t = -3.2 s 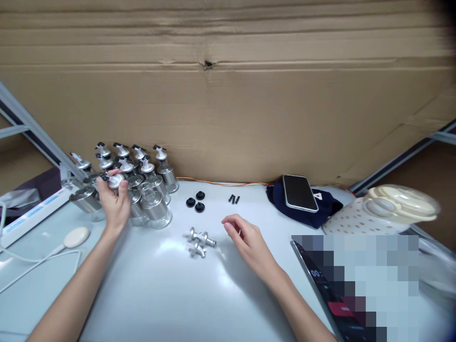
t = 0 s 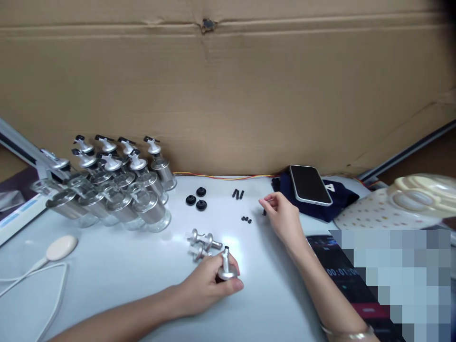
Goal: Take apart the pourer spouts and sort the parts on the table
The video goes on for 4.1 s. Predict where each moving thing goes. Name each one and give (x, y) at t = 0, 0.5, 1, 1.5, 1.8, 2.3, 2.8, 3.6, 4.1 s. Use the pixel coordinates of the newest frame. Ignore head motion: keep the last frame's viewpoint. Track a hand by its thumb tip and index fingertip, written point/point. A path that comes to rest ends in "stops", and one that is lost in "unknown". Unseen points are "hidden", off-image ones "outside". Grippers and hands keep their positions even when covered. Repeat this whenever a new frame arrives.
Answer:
black spout lever: (265, 211) (253, 208) (245, 198) (243, 194) (240, 192) (239, 194) (244, 200) stops
right hand: (260, 198)/(263, 203) (256, 205)/(251, 204) (240, 192)/(241, 191) (237, 191)/(238, 188) (247, 189)/(236, 185) (245, 197)/(236, 195) (252, 199)/(246, 201) (248, 195)/(239, 198) (254, 196)/(244, 197)

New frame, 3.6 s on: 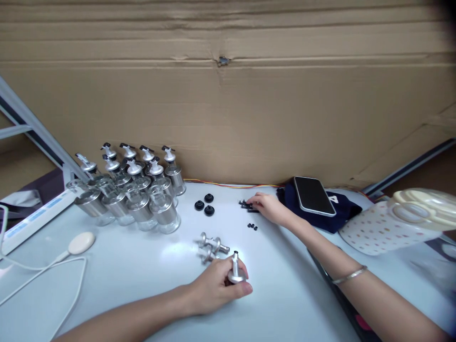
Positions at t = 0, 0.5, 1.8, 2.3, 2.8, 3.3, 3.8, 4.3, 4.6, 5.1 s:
silver pourer spout body: (236, 272) (236, 272) (235, 272) (233, 277) (235, 271) (236, 275) (237, 274) (243, 273) (241, 261) (244, 261)
small black spout tip cap: (236, 253) (236, 253) (236, 252) (235, 258) (255, 229) (263, 230) (261, 227) (257, 227) stops
black ribbed rubber stopper: hidden hidden hidden hidden hidden hidden hidden (239, 282) (234, 264) (234, 264)
left hand: (250, 290)/(244, 282) (250, 290)/(244, 282) (249, 287)/(244, 281) (245, 289)/(245, 304) (251, 283)/(245, 284) (249, 290)/(245, 285) (248, 292)/(246, 283) (256, 304)/(246, 273) (242, 273)/(237, 256) (236, 272)/(238, 260)
right hand: (254, 204)/(246, 206) (261, 204)/(251, 206) (251, 230)/(240, 231) (235, 258)/(240, 276) (257, 229)/(250, 231) (269, 230)/(259, 229) (266, 231)/(256, 225) (239, 269)/(248, 271) (240, 250)/(254, 270) (243, 256)/(252, 280)

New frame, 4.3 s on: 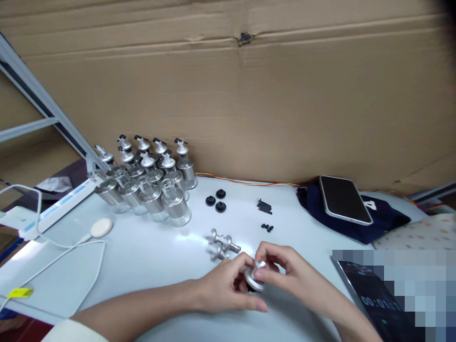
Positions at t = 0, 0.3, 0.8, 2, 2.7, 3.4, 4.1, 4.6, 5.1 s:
silver pourer spout body: (254, 276) (253, 264) (257, 266) (251, 255) (276, 227) (236, 239) (230, 239) stops
black ribbed rubber stopper: (250, 286) (246, 267) (246, 268) (242, 251) (227, 200) (218, 201) (210, 201) stops
left hand: (268, 310)/(257, 275) (254, 277)/(249, 257) (247, 275)/(250, 263) (241, 237)/(223, 258) (227, 198)/(231, 201) (230, 209)/(232, 193) (211, 240)/(222, 220) (129, 161)/(121, 141) (149, 160)/(152, 157)
right hand: (251, 271)/(260, 274) (253, 253)/(268, 275) (256, 260)/(264, 286) (260, 259)/(253, 261) (287, 228)/(284, 251) (247, 245)/(237, 242) (247, 239)/(241, 235) (191, 173)/(177, 158) (169, 170)/(163, 156)

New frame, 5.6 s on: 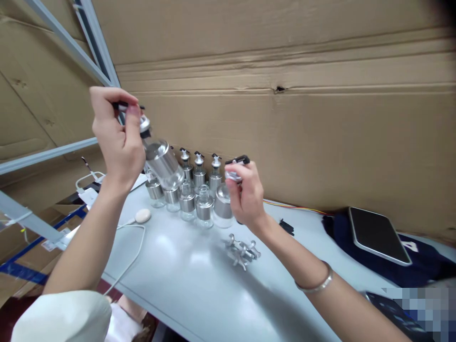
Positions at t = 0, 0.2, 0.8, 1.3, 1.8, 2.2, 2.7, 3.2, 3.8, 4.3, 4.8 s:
steel-sleeved glass bottle with spout: (162, 161) (175, 208) (186, 201) stops
steel-sleeved glass bottle: (224, 202) (212, 215) (205, 209) stops
steel-sleeved glass bottle with spout: hidden hidden hidden (159, 173) (116, 167) (146, 188) (152, 192) (153, 191) stops
steel-sleeved glass bottle with spout: (175, 175) (175, 175) (175, 175) (175, 175) (175, 175) (174, 174) (169, 167) (161, 159) (172, 195) stops
silver pourer spout with black stopper: (236, 174) (216, 190) (204, 187) stops
black spout lever: (238, 161) (220, 180) (205, 178) hidden hidden hidden hidden hidden hidden hidden hidden
left hand: (134, 107)/(137, 103) (174, 168)/(179, 169) (189, 178)/(188, 172) (160, 155)/(160, 156) (98, 129)/(100, 131) (140, 162)/(136, 167) (162, 178)/(141, 160) (152, 171)/(143, 163) (144, 167)/(157, 172) (152, 171)/(157, 172) (140, 167)/(147, 171)
right hand: (229, 179)/(223, 171) (212, 197)/(202, 193) (200, 197)/(203, 189) (193, 162)/(194, 159) (183, 161)/(183, 154) (169, 165)/(172, 161) (163, 149)/(167, 140) (163, 131)/(160, 117) (161, 161)/(165, 151) (217, 186)/(206, 190) (209, 191)/(214, 185)

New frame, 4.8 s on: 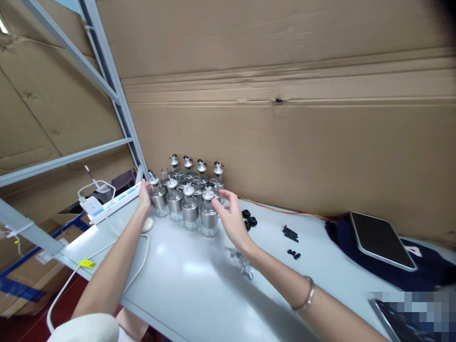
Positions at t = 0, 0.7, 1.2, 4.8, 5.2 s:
steel-sleeved glass bottle: (209, 217) (222, 241) (291, 310) (210, 216) (210, 216)
silver pourer spout with black stopper: (209, 194) (233, 215) (323, 291) (310, 282) (310, 254)
black spout lever: hidden (234, 202) (313, 276) (314, 272) (319, 246)
left hand: (144, 175)/(151, 179) (231, 258)/(214, 213) outside/(317, 289) unknown
right hand: (214, 199)/(218, 193) (219, 223)/(226, 223) (289, 282)/(295, 283) (304, 270)/(301, 271) (322, 246)/(309, 251)

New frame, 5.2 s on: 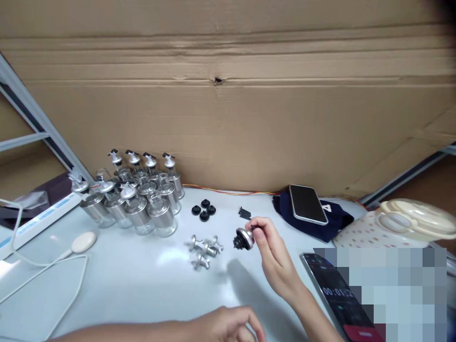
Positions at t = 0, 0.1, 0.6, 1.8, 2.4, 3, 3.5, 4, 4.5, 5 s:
silver pourer spout with black stopper: (244, 238) (252, 251) (236, 272) (228, 270) (240, 286) (239, 287) (239, 286) (238, 282) stops
black spout lever: (255, 227) (252, 233) (238, 258) hidden (254, 216) (246, 216) (250, 220) stops
left hand: outside outside/(256, 326) (240, 283)/(245, 300) (238, 273)/(239, 298) (252, 306)/(244, 298) (251, 308)/(244, 298) (250, 303)/(243, 296) (247, 296)/(243, 293) stops
right hand: (257, 227)/(248, 233) (255, 233)/(250, 241) (237, 274)/(235, 268) (227, 250)/(234, 270) (260, 214)/(258, 219) (247, 215)/(247, 216) (253, 216)/(247, 217) (252, 223)/(248, 218) (248, 234)/(240, 230) (249, 233)/(242, 233)

